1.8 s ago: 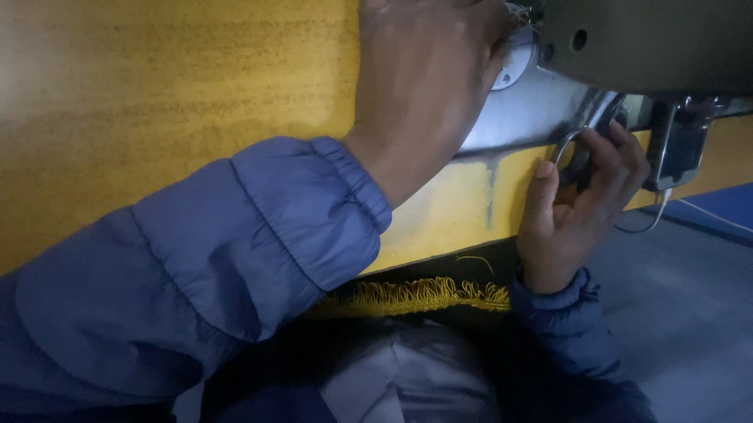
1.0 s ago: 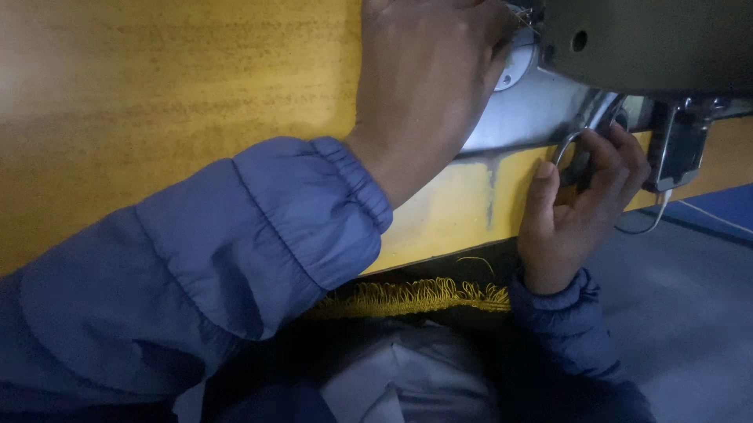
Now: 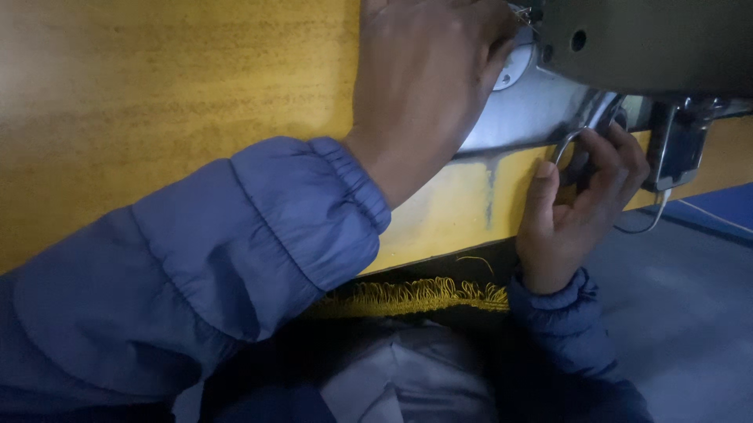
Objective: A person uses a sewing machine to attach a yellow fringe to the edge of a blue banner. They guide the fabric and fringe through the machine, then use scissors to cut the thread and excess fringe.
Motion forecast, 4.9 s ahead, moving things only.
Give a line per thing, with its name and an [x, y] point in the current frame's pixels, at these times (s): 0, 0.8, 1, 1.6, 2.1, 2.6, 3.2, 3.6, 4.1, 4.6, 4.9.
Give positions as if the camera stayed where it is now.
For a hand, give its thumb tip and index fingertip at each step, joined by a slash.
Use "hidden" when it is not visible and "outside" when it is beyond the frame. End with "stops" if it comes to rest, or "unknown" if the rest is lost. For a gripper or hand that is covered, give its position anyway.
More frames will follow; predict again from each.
thin sewing thread: [522, 19] [521, 17] [521, 17] [523, 17] [524, 17] [526, 21] [526, 22] [520, 26] [524, 30] [523, 39] [521, 38]
left hand: [516, 43]/[507, 46] [515, 40]/[507, 40] [517, 40]/[507, 42] [516, 37]/[507, 42] [513, 40]/[509, 36] [515, 46]/[512, 37] [516, 40]/[517, 28] [514, 46]/[506, 45] [513, 42]/[497, 56] [504, 50]/[495, 52] [513, 43]/[508, 48]
right hand: [554, 170]/[589, 143] [551, 171]/[588, 142] [552, 170]/[588, 141] [553, 171]/[589, 140] [554, 171]/[589, 140] [555, 171]/[587, 141] [553, 171]/[589, 142] [551, 171]/[589, 143] [539, 73]/[555, 88] [526, 62]/[531, 83] [518, 95]/[514, 109]

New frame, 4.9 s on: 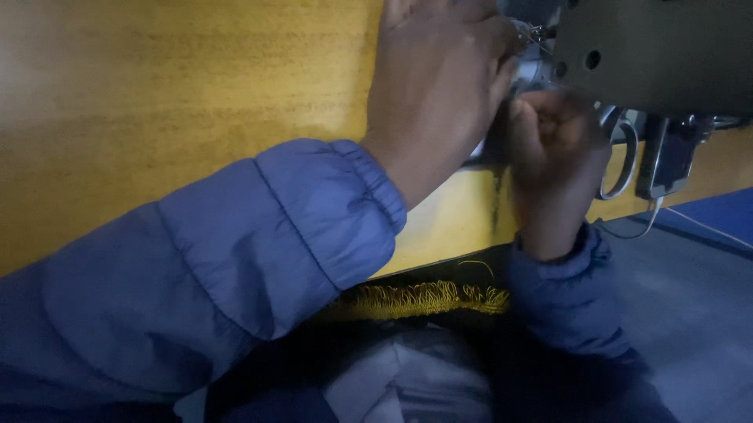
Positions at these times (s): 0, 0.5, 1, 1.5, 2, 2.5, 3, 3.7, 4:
thin sewing thread: [528, 56] [530, 47] [529, 49] [534, 42] stops
right hand: [523, 108]/[518, 121] [492, 157]/[495, 150] [497, 156]/[498, 154] [496, 155]/[497, 159] [496, 155]/[498, 158] [495, 153]/[496, 157] [495, 154]/[495, 162] [496, 155]/[497, 159] [495, 154]/[499, 156]

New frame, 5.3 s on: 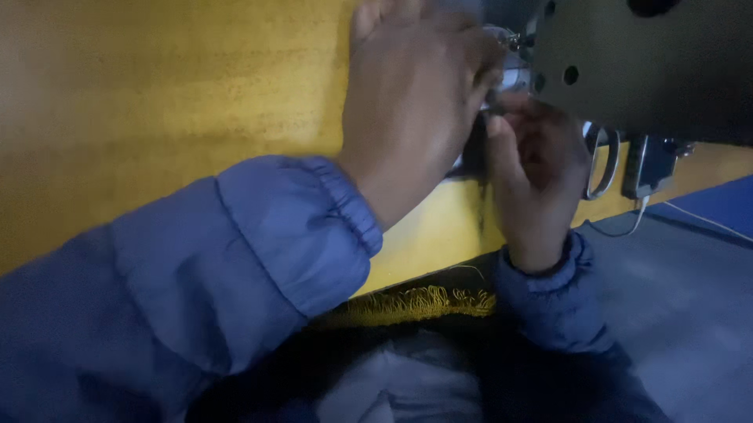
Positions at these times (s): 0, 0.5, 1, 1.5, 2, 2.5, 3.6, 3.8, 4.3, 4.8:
thin sewing thread: [501, 80] [503, 86] [499, 82] [513, 54] stops
left hand: [497, 75]/[500, 82] [494, 79]/[485, 106] [489, 82]/[452, 65] [498, 67]/[495, 79] [492, 69]/[492, 91] [476, 83]/[487, 83] [492, 76]/[496, 80] [484, 75]/[488, 85] [494, 71]/[496, 79] [497, 61]/[499, 66]
right hand: [501, 126]/[509, 114] [508, 118]/[520, 103] [508, 108]/[507, 106] [483, 146]/[496, 144] [476, 158]/[485, 153] stops

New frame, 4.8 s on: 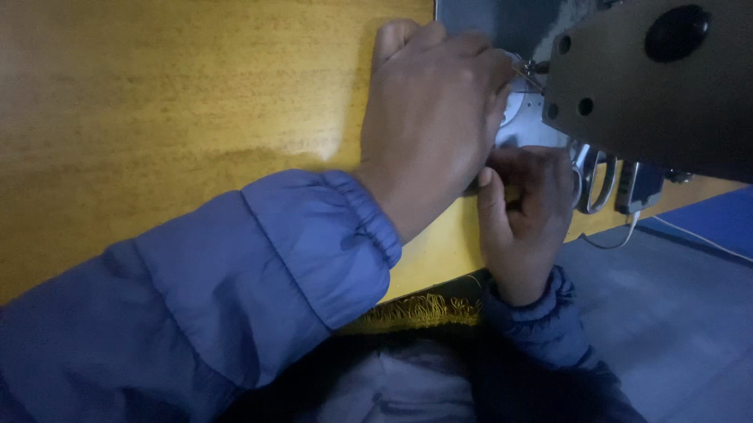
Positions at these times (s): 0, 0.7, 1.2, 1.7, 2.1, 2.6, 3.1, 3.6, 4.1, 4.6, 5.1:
thin sewing thread: [529, 78] [532, 78] [530, 79] [525, 86] [521, 89] stops
right hand: [487, 177]/[494, 172] [490, 177]/[495, 170] [497, 174]/[506, 162] [522, 112]/[534, 106] [527, 105]/[529, 106] [525, 110]/[526, 111] [528, 113]/[524, 114] [521, 114]/[520, 106] [523, 107]/[524, 107] [521, 108]/[516, 105] [527, 110]/[525, 114]

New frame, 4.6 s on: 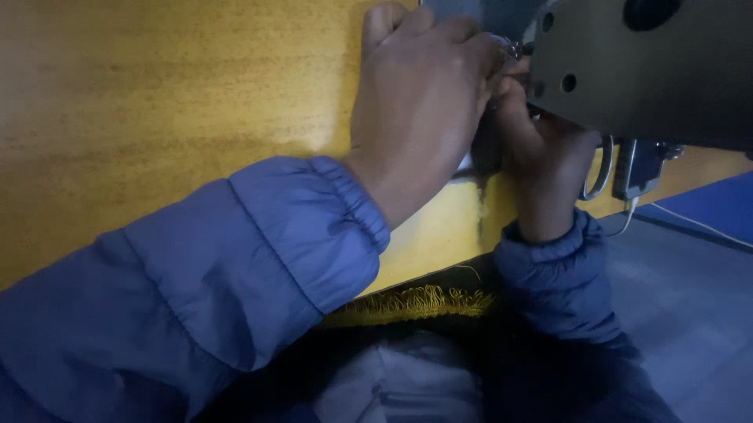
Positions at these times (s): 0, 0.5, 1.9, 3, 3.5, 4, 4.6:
thin sewing thread: [509, 74] [510, 73] [511, 73] [504, 94] [502, 91] [508, 89] [515, 63]
left hand: [509, 78]/[501, 82] [496, 77]/[495, 77] [498, 73]/[496, 77] [501, 77]/[489, 98] [495, 78]/[484, 99] [498, 70]/[484, 92] [496, 75]/[492, 83]
right hand: [512, 91]/[507, 89] [518, 94]/[516, 98] [514, 98]/[513, 92] [509, 115]/[522, 94] [504, 117]/[527, 97] [510, 111]/[510, 114] [488, 156]/[491, 160]

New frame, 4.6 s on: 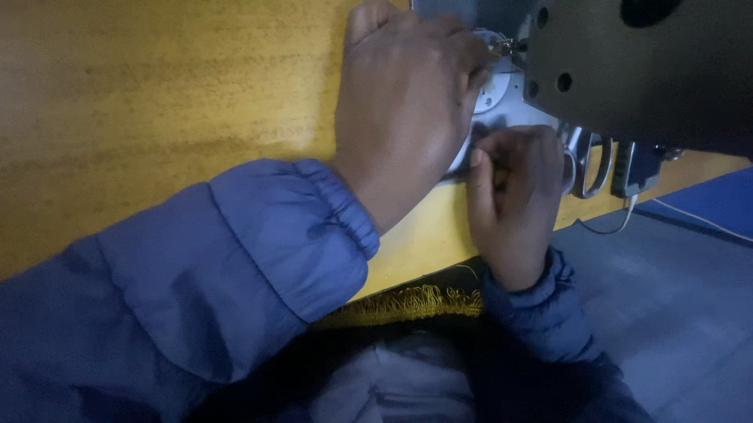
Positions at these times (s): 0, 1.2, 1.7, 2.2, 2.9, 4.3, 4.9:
left hand: [490, 76]/[486, 84] [495, 67]/[491, 80] [501, 65]/[492, 75] [497, 69]/[491, 82] [498, 65]/[487, 90] [499, 77]/[494, 74] [504, 78]/[497, 67]
right hand: [483, 158]/[486, 162] [482, 161]/[487, 161] [481, 161]/[486, 162] [480, 161]/[487, 162] [482, 158]/[488, 161] [509, 84]/[510, 82] [508, 87]/[505, 89]

